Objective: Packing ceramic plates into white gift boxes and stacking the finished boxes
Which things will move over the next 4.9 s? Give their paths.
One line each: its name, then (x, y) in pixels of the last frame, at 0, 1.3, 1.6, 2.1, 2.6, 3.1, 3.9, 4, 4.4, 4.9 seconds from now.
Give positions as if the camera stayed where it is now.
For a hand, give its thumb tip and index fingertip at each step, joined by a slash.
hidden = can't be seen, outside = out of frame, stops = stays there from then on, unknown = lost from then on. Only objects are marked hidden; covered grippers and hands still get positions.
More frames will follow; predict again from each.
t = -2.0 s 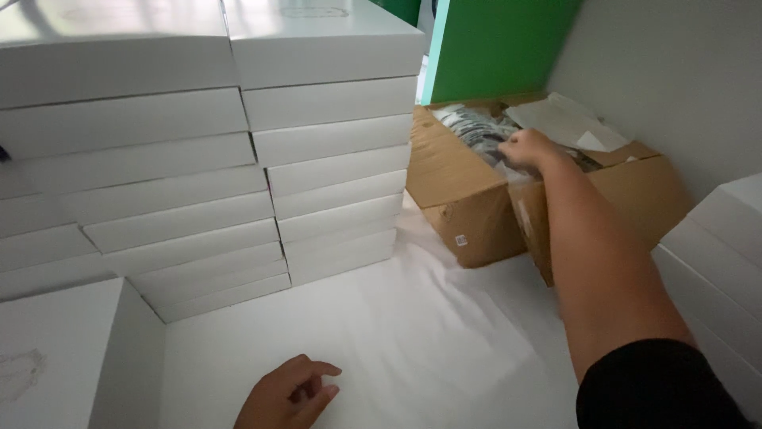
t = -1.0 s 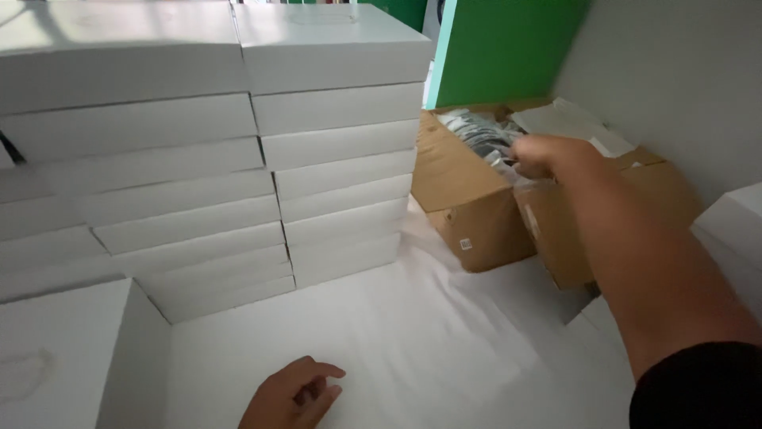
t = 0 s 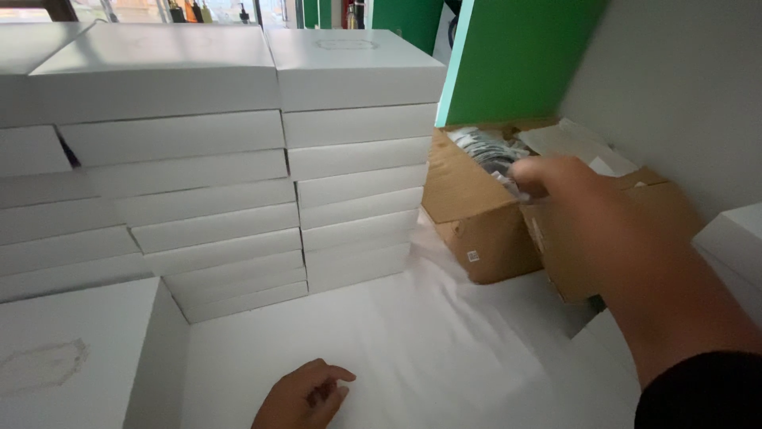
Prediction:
blue floral ceramic plate: hidden hidden hidden (537, 176) (562, 143) (567, 157) (605, 28) (558, 85) (335, 423) outside
left hand: (341, 389)/(354, 383) (334, 389)/(358, 383) (332, 390)/(357, 384) (334, 389)/(357, 384) (330, 389)/(354, 384) (328, 387)/(352, 386) (335, 386)/(353, 379) (322, 371)/(345, 365) (266, 412)/(277, 428) outside
right hand: (565, 248)/(542, 244) (535, 172)/(542, 180) (541, 171)/(546, 181) (533, 150)/(546, 170) (589, 108)/(584, 114) (605, 141)/(606, 145) (644, 72)/(655, 70) (611, 122)/(607, 125) (394, 379)/(380, 365) outside/(363, 420)

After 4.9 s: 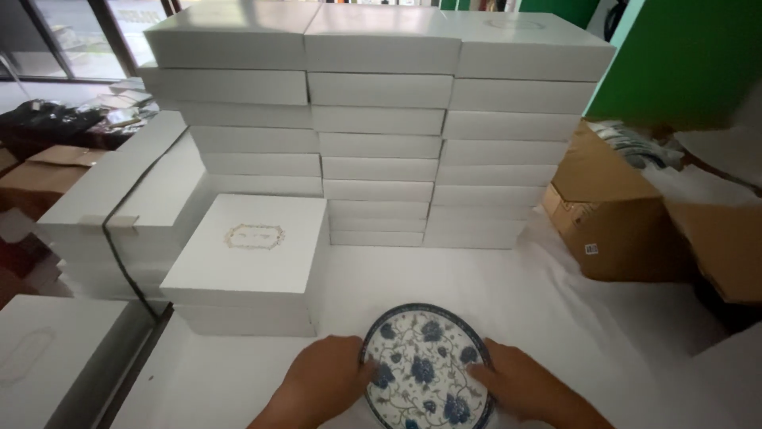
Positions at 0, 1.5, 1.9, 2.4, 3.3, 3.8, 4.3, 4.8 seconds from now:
blue floral ceramic plate: (425, 369) (534, 307) stops
translucent white foam sheet: hidden (426, 375) (424, 372) (429, 352) (429, 338) (434, 305) (427, 361) (430, 365)
left hand: (380, 359)/(360, 375) (395, 322)/(376, 269) (378, 301)/(379, 313) (380, 287)/(382, 298) (373, 279)/(377, 291) (388, 318)/(388, 339) (358, 401)/(363, 397) (379, 349)/(395, 342)
right hand: (465, 359)/(461, 352) (568, 291)/(558, 288) (556, 284)/(571, 272) (476, 304)/(479, 312) (490, 298)/(492, 302) (492, 342)/(492, 355) (516, 422)/(487, 386) (506, 348)/(483, 319)

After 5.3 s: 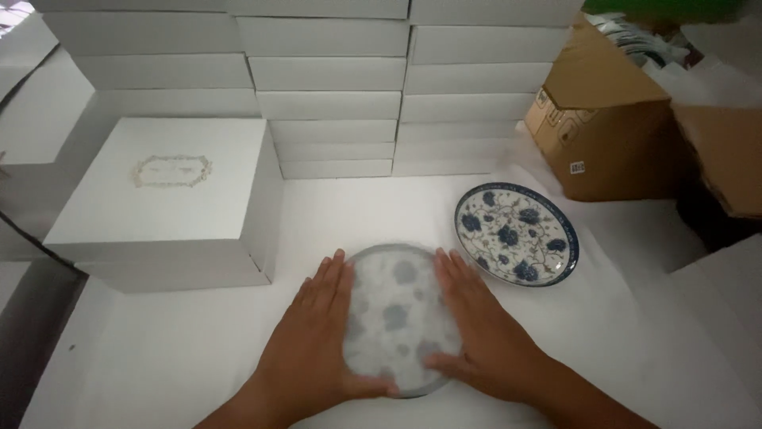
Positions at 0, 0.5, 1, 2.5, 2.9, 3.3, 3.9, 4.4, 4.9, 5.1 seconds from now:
blue floral ceramic plate: (516, 234) (516, 234) (516, 234) (516, 234) (518, 233) (507, 221) (409, 307) (409, 315) stops
left hand: (399, 393)/(350, 266) (394, 409)/(350, 265) (394, 422)/(353, 268) (383, 398)/(342, 264) (386, 399)/(343, 263) (385, 400)/(342, 261) (323, 291)/(293, 231) (326, 303)/(329, 237) (325, 296)/(339, 242) (325, 298)/(342, 240)
right hand: (417, 362)/(435, 260) (430, 408)/(429, 317) (433, 401)/(453, 401) (518, 288)/(513, 258) (569, 252)/(570, 256) (568, 242)/(556, 226) (481, 285)/(457, 280) (475, 293)/(451, 282) (478, 293)/(463, 276) (474, 293)/(450, 286)

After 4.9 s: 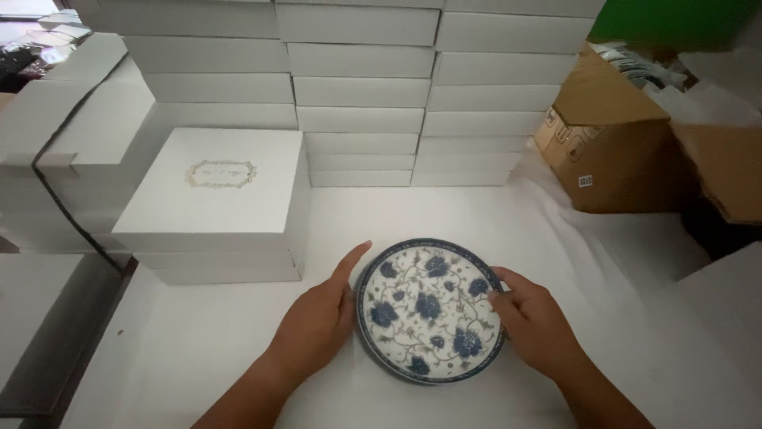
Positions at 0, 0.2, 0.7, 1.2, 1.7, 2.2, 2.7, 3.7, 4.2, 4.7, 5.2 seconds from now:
blue floral ceramic plate: (431, 309) (428, 312) (426, 313) (424, 311) (423, 311) (424, 311) (429, 302) hidden hidden hidden (566, 352)
white gift box with gold emblem: (27, 315) (27, 315) (27, 315) (27, 315) (27, 315) (27, 315) (27, 315) (27, 315) outside hidden (398, 387)
left hand: (352, 289)/(364, 242) (352, 291)/(367, 240) (363, 299)/(356, 242) (363, 290)/(343, 293) (366, 296)/(346, 329) (364, 297)/(342, 325) (373, 288)/(351, 312) (132, 323)/(126, 340) (9, 380)/outside outside (335, 416)/(315, 334)
right hand: (491, 291)/(477, 277) (487, 291)/(465, 286) (480, 301)/(471, 278) (481, 285)/(476, 311) (474, 288)/(480, 312) (476, 296)/(463, 301) (488, 293)/(477, 289) unknown

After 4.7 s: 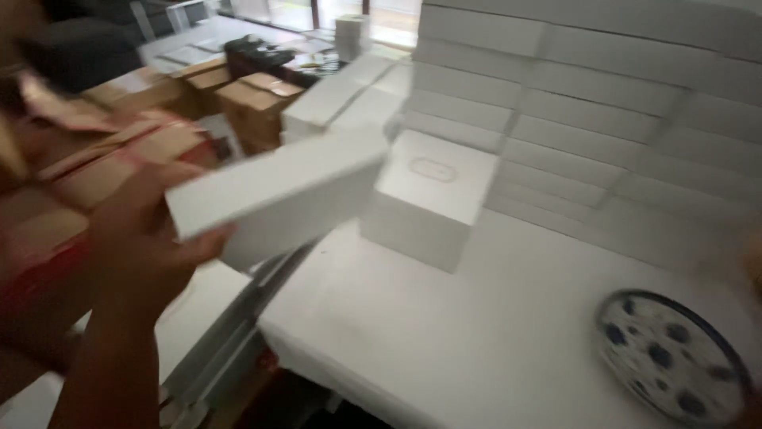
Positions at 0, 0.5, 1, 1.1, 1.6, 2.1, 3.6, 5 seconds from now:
blue floral ceramic plate: hidden outside outside outside outside outside outside (698, 384)
white gift box with gold emblem: (283, 193) (592, 359) (642, 398) (640, 408) outside (645, 423) (654, 420) (620, 338)
left hand: (234, 224)/(207, 184) (520, 367)/(519, 304) (514, 378)/(501, 323) (515, 393)/(509, 330) outside/(563, 389) (531, 392)/(512, 328) (484, 352)/(545, 325) outside/(634, 354)

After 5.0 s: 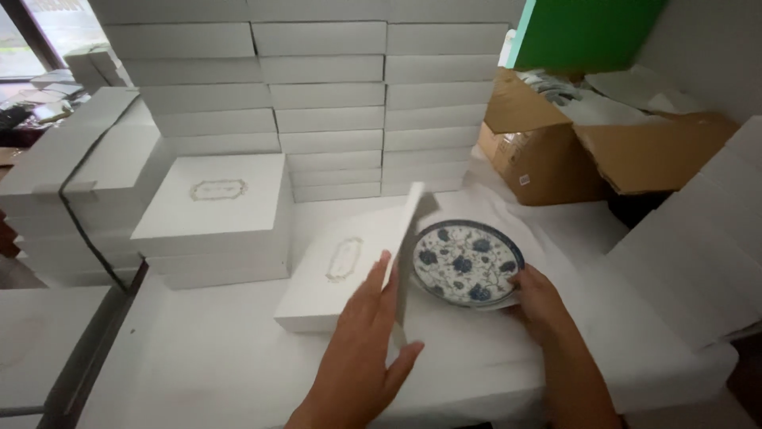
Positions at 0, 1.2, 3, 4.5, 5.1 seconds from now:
blue floral ceramic plate: (467, 262) (492, 272) hidden hidden hidden
white gift box with gold emblem: (345, 267) (403, 283) (440, 303) (387, 277) (391, 275)
left hand: (422, 343)/(400, 267) (457, 375)/(459, 340) (364, 297)/(382, 293) (331, 288)/(320, 253) (314, 261)/(327, 260)
right hand: (515, 275)/(497, 273) (484, 282)/(459, 265) (477, 278)/(452, 268) (467, 262)/(454, 249) (469, 255)/(452, 249)

